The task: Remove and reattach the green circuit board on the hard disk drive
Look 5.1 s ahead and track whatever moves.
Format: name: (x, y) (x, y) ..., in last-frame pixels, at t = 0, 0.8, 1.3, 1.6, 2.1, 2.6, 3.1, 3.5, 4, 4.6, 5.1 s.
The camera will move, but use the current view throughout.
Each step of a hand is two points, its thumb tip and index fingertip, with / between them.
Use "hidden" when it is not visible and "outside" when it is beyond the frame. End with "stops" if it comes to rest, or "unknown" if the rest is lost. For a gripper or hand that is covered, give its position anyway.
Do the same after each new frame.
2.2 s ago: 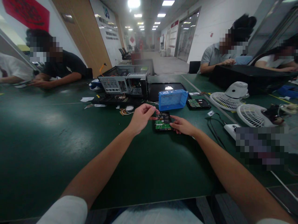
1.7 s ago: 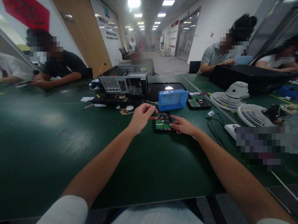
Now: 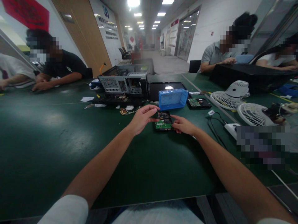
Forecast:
small dark-handled screwdriver: (153, 116) (150, 114) (149, 111) (148, 111) (153, 115) stops
left hand: (157, 111)/(159, 109) (151, 108)/(154, 107) (156, 110)/(157, 108) (156, 110)/(158, 104) (158, 112)/(161, 108) (157, 110)/(158, 108) stops

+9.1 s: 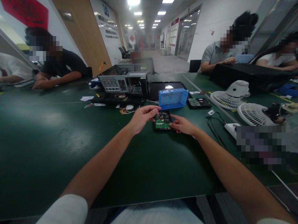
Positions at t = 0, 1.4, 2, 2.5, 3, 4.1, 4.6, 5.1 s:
small dark-handled screwdriver: (154, 116) (153, 116) (154, 117) (152, 116) (152, 116) (151, 113) (151, 108) (120, 115)
left hand: (158, 111)/(160, 109) (157, 109)/(157, 109) (158, 111)/(161, 111) (154, 110)/(158, 113) (153, 110)/(156, 112) (157, 108)/(156, 109) (155, 108)/(153, 104) (123, 116)/(123, 115)

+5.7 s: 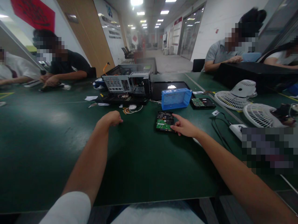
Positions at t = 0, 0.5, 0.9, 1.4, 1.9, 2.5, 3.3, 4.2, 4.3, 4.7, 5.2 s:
left hand: (124, 123)/(119, 124) (124, 125)/(120, 125) (122, 124)/(120, 125) (152, 125)/(151, 126) (157, 126)/(157, 126) (157, 125)/(157, 125) (158, 126)/(157, 126) (158, 125)/(157, 126) (157, 125)/(156, 125) (155, 123)/(156, 120) (153, 115)/(154, 112)
right hand: (171, 127)/(172, 115) (178, 117)/(178, 112) (177, 118)/(176, 112) (173, 121)/(170, 116) (172, 121)/(171, 116) (172, 121)/(170, 116) (172, 121)/(171, 115) (172, 122)/(171, 115) (172, 122)/(171, 115) (172, 122)/(170, 115) (170, 125)/(168, 116)

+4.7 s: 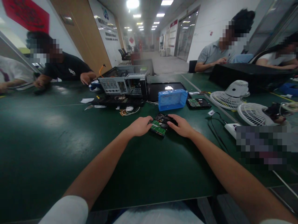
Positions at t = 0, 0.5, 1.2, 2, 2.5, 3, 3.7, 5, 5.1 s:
small dark-handled screwdriver: hidden (141, 116) (147, 112) (149, 112) (149, 113) (149, 112) (149, 112) (153, 114) (153, 114)
left hand: (152, 124)/(153, 120) (150, 115)/(151, 112) (152, 110)/(152, 105) (152, 111)/(153, 107) (154, 112)/(154, 108) (153, 112)/(154, 108) (154, 112)/(154, 108) (158, 116)/(160, 110) (159, 117)/(160, 111)
right hand: (169, 122)/(167, 115) (167, 125)/(166, 116) (168, 139)/(162, 126) stops

